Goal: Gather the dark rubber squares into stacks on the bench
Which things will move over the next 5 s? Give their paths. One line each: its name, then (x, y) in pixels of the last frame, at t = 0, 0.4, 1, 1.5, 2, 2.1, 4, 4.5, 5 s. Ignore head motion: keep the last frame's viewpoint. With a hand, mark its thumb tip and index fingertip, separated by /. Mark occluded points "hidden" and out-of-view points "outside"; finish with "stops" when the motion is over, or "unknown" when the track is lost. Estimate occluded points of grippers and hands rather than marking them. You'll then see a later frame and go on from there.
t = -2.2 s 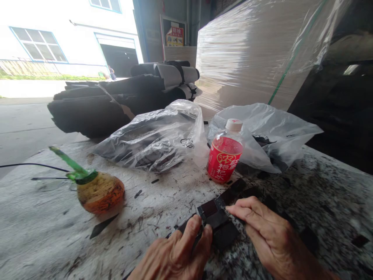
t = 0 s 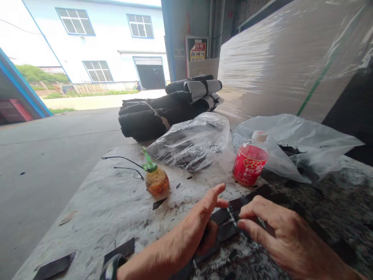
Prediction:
dark rubber rectangle: (226, 231) (218, 228) (221, 225) (231, 222) (228, 228) stops
left hand: (210, 194)/(224, 189) (221, 192)/(224, 194) (220, 191)/(233, 208) (237, 229)/(234, 246) unknown
right hand: (243, 221)/(240, 224) (225, 224)/(225, 233) (233, 222)/(239, 230) (242, 221)/(243, 226) (248, 201)/(250, 207) (246, 199)/(250, 205) (248, 198)/(241, 196) (264, 223)/(237, 206) (259, 221)/(230, 203)

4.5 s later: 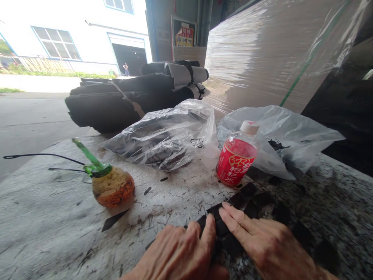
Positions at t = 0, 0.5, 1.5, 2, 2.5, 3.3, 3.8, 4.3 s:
red-labelled plastic bottle: (237, 156) (237, 156) (236, 159) (232, 152) (229, 145) (253, 122) (228, 147) (230, 145)
right hand: (251, 235)/(220, 214) (244, 233)/(212, 212) (241, 161)/(241, 148) (232, 147)/(230, 144) (229, 139)/(226, 137) (247, 131)/(250, 120) (242, 152)/(240, 143) (280, 232)/(250, 220)

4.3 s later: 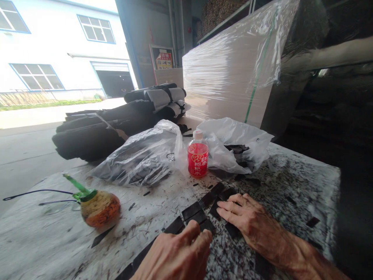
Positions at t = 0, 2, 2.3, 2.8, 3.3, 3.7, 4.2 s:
left hand: (194, 248)/(204, 252) (226, 254)/(222, 263) (222, 226)/(227, 206) (229, 229)/(227, 202) (235, 224)/(225, 199) stops
right hand: (237, 218)/(215, 214) (246, 195)/(250, 202) (235, 191)/(240, 198) (230, 191)/(235, 198) (232, 188)/(235, 195) (234, 189)/(237, 194) (250, 196)/(229, 190)

